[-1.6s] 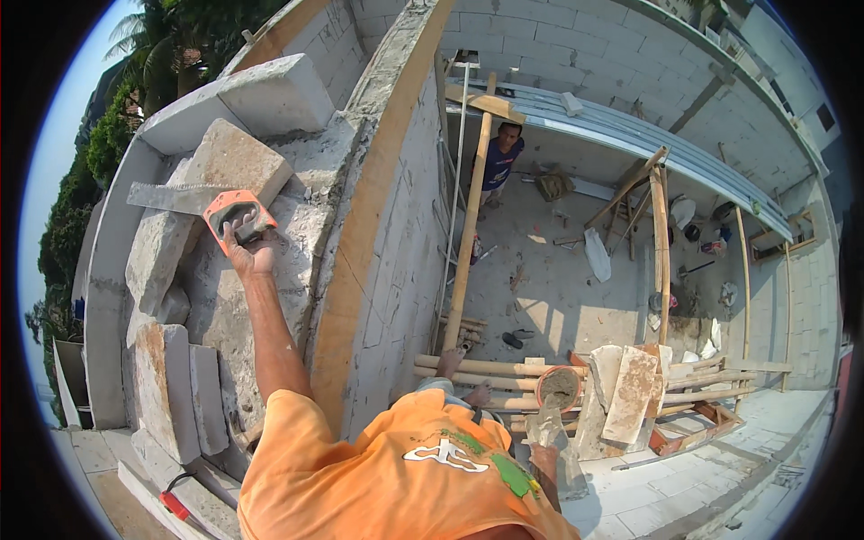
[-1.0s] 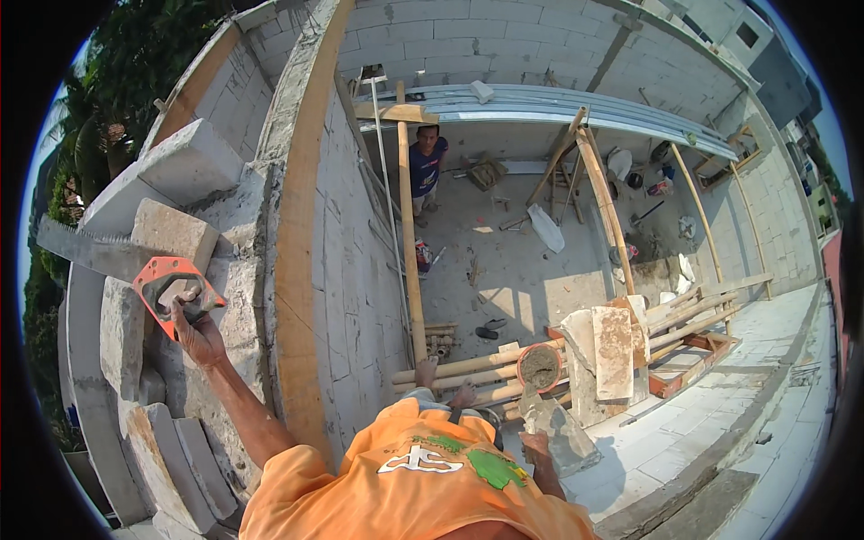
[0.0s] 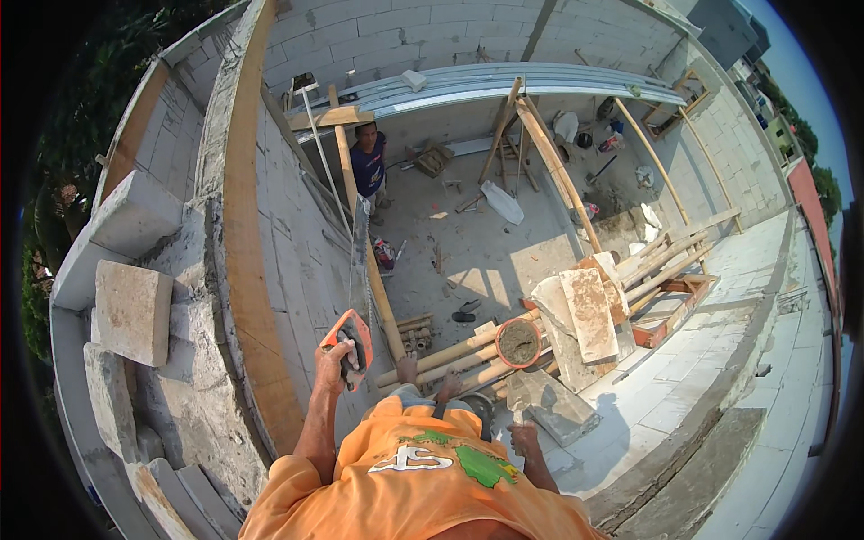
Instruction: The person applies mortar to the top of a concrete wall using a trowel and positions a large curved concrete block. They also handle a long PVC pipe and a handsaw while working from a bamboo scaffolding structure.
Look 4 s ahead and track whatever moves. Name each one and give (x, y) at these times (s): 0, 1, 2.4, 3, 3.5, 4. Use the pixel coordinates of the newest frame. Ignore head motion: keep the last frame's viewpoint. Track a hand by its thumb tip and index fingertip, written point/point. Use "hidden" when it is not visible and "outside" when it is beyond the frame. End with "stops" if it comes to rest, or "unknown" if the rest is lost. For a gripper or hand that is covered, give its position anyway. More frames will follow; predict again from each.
handsaw with orange handle: (356, 300) (457, 308) (467, 324) (437, 325) (423, 330) (410, 332)
pointed masonry trowel: (518, 400) (709, 457) hidden (734, 536) (717, 473) (548, 435)
left hand: (349, 344)/(347, 347) (417, 345)/(416, 344) (426, 359)/(420, 363) (410, 364)/(415, 361) (401, 367)/(393, 373) (389, 375)/(386, 379)
right hand: (507, 427)/(512, 434) (673, 460)/(672, 460) (727, 501)/(722, 505) (572, 440)/(571, 442) (637, 457)/(636, 458) (525, 451)/(529, 454)

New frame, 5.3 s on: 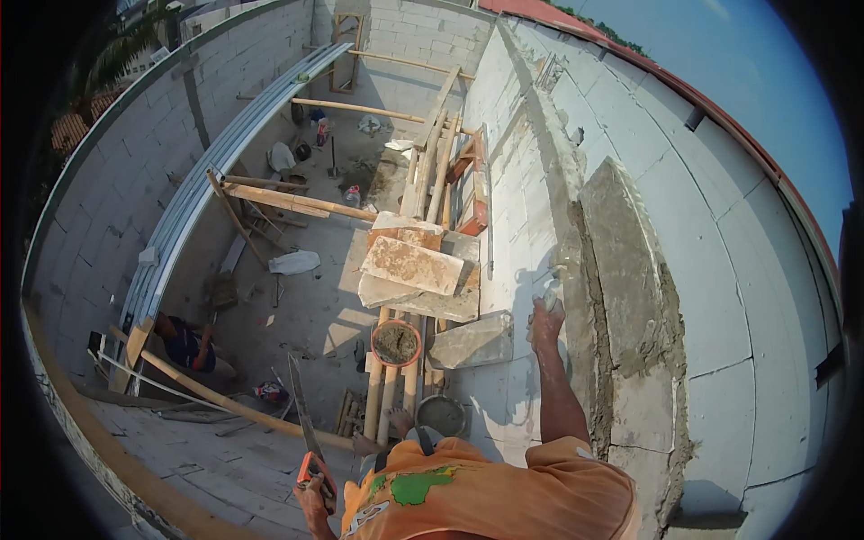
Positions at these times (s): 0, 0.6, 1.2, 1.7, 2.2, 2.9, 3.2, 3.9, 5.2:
handsaw with orange handle: (309, 435) (311, 438) (301, 444) (282, 435) (264, 413) (270, 399) (270, 381) (270, 381) hidden
pointed masonry trowel: (552, 286) (580, 129) (510, 251) (480, 392) (481, 400) (489, 410) (482, 412) (469, 404) (524, 422)
left hand: (320, 477)/(320, 477) (325, 480)/(324, 478) (322, 484)/(326, 488) (297, 458)/(300, 459) (272, 425)/(272, 426) (262, 407)/(263, 407) (260, 408)/(253, 415) (255, 482)/(245, 479) (325, 379)/(323, 372)
right hand: (536, 300)/(539, 302) (564, 140)/(565, 146) (511, 272)/(514, 277) (487, 412)/(492, 411) (496, 422)/(501, 419) (503, 434)/(509, 430) (495, 436)/(501, 434) (473, 428)/(480, 427) (503, 445)/(514, 446)

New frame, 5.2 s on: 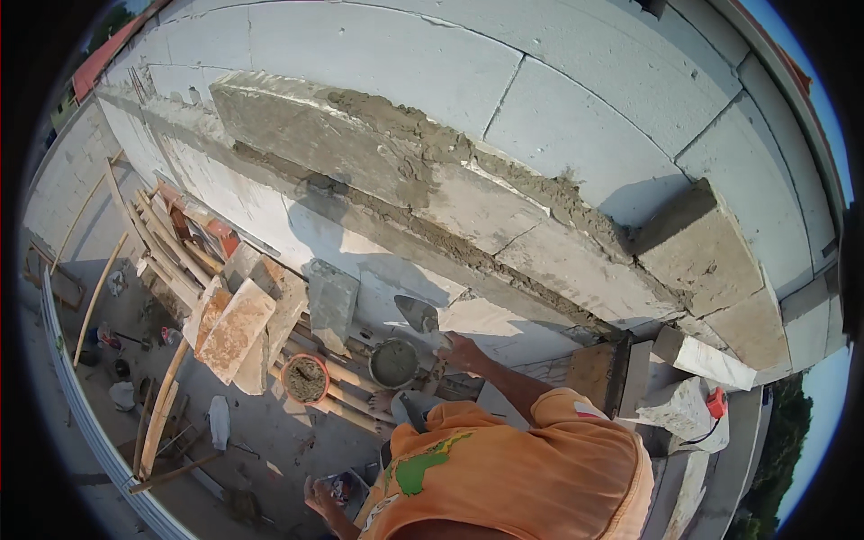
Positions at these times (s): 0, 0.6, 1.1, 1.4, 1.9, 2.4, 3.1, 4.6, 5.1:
pointed masonry trowel: (424, 320) (386, 348) (322, 349) (323, 358) (313, 362) (330, 370) (325, 380) (573, 196) (569, 190)
left hand: (316, 484)/(311, 479) (383, 462)/(377, 460) (402, 446)/(391, 454) (405, 444)/(394, 451) (408, 445)/(397, 451) (409, 444)/(399, 450) (410, 446)/(398, 450) (329, 430)/(319, 422) (329, 457)/(320, 453)
right hand: (436, 354)/(444, 339) (406, 361)/(410, 349) (340, 355)/(340, 349) (335, 365)/(337, 364) (331, 371)/(330, 365) (340, 378)/(342, 374) (331, 385)/(335, 384) (602, 247)/(607, 211) (605, 245)/(601, 207)

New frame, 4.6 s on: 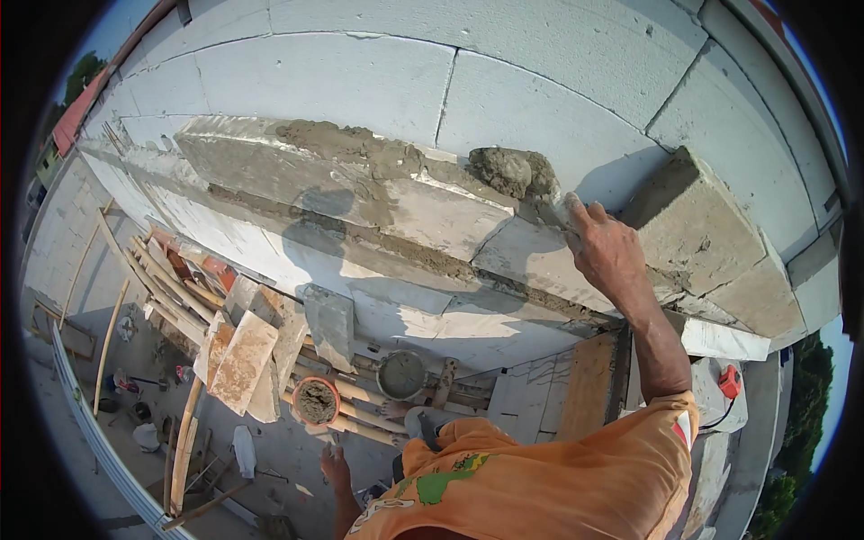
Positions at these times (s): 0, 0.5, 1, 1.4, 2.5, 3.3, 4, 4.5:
pointed masonry trowel: (535, 186) (530, 181) (527, 176) (556, 204) (482, 181) (572, 216) (501, 238) (543, 255)
left hand: (339, 450)/(329, 443) (344, 476)/(336, 473) (350, 465)/(340, 460) (348, 449)/(338, 444) (355, 460)/(345, 456) (337, 453)/(331, 450) (338, 440)/(330, 434) (330, 453)/(324, 446)
right hand: (575, 236)/(574, 196) (579, 233)/(568, 192) (579, 216)/(583, 184) (606, 250)/(608, 219) (516, 202)/(530, 201) (609, 254)/(616, 236) (518, 313)/(533, 282) (544, 325)/(564, 295)

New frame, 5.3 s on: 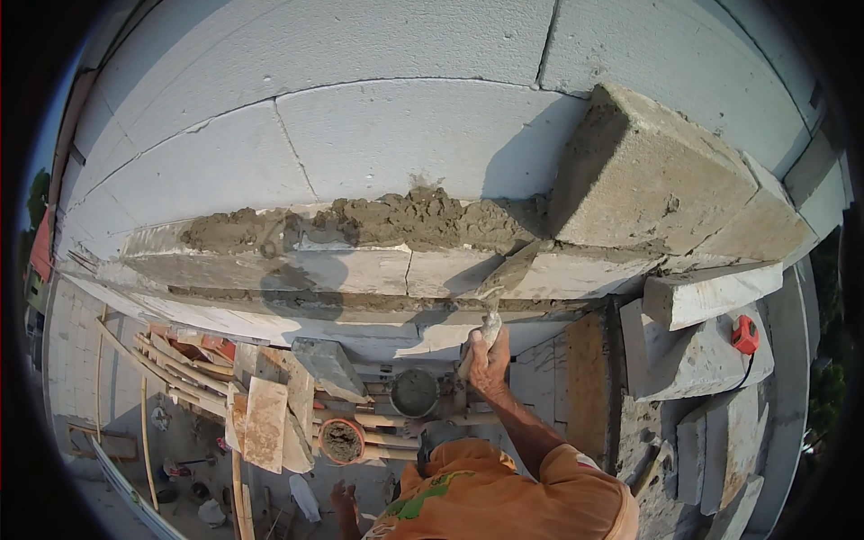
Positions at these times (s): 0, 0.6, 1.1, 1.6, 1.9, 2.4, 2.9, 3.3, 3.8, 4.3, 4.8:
pointed masonry trowel: (502, 283) (419, 293) (344, 284) (433, 226) (404, 225) (358, 229) (454, 211) (461, 228) (477, 232) (454, 235) (482, 241)
left hand: (353, 488)/(345, 481) (369, 500)/(362, 495) (364, 497)/(358, 492) (369, 484)/(361, 481) (369, 477)/(362, 474) (364, 482)/(356, 477) (369, 468)/(360, 462) (355, 475)/(350, 469) (318, 465)/(313, 458) (308, 432)/(302, 423) (330, 459)/(322, 451)
right hand: (475, 333)/(482, 331) (415, 366)/(424, 347) (336, 364)/(352, 357) (465, 316)/(470, 261) (461, 302)/(446, 254) (434, 293)/(398, 247) (527, 284)/(505, 226) (536, 298)/(509, 248) (547, 298)/(525, 249) (529, 301)/(503, 256) (548, 311)/(533, 262)

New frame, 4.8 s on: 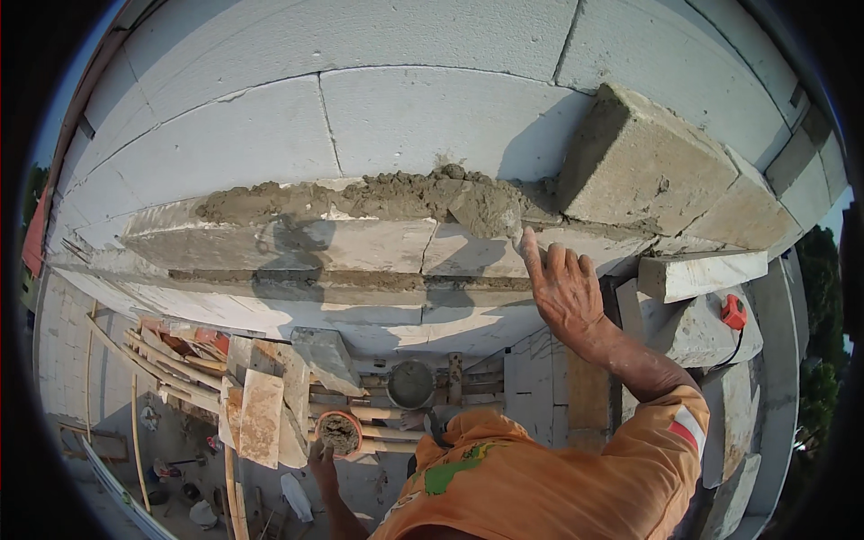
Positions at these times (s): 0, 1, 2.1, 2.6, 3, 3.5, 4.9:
pointed masonry trowel: (494, 216) (518, 199) (532, 221) (454, 257) (476, 252) (430, 256) (384, 223)
left hand: (330, 449)/(322, 441) (325, 474)/(316, 468) (317, 459)/(309, 452) (329, 442)/(322, 433) (330, 458)/(321, 450) (329, 455)/(319, 448) (349, 472)/(343, 465)
right hand: (555, 280)/(542, 233) (576, 265)/(563, 214) (576, 289)/(566, 244) (489, 338)/(486, 287) (491, 318)/(491, 308) (444, 330)/(443, 318) (383, 321)/(404, 267)

